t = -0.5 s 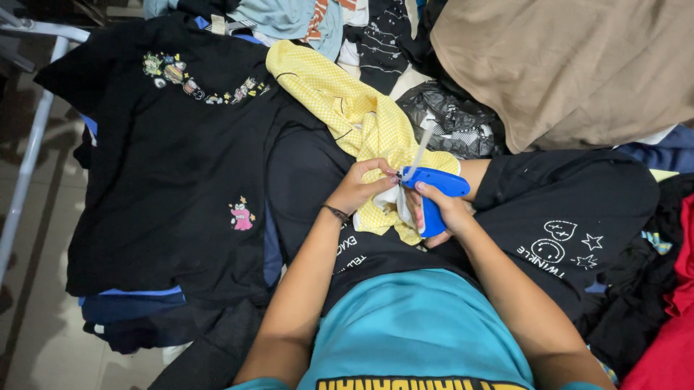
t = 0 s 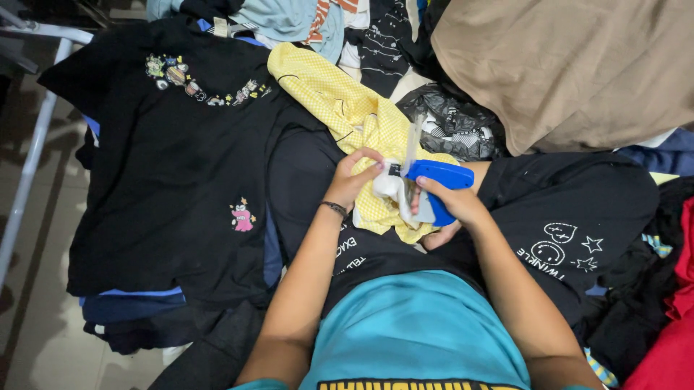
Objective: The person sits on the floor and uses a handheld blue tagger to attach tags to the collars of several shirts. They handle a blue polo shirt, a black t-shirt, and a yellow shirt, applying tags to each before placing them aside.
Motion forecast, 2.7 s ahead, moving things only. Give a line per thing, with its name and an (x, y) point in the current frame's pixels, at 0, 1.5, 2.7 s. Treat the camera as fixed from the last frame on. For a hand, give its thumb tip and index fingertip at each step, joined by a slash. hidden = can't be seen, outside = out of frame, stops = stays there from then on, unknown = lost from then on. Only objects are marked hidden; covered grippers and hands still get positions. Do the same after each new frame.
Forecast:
blue tagging gun: (439, 180) (460, 125) (457, 114)
barcode hang tag: (423, 206) (398, 181) (423, 171)
left hand: (384, 164)/(381, 155) (373, 163)/(360, 135) (366, 165)/(368, 156)
right hand: (398, 181)/(407, 186) (456, 147)/(468, 121) (461, 146)/(464, 151)

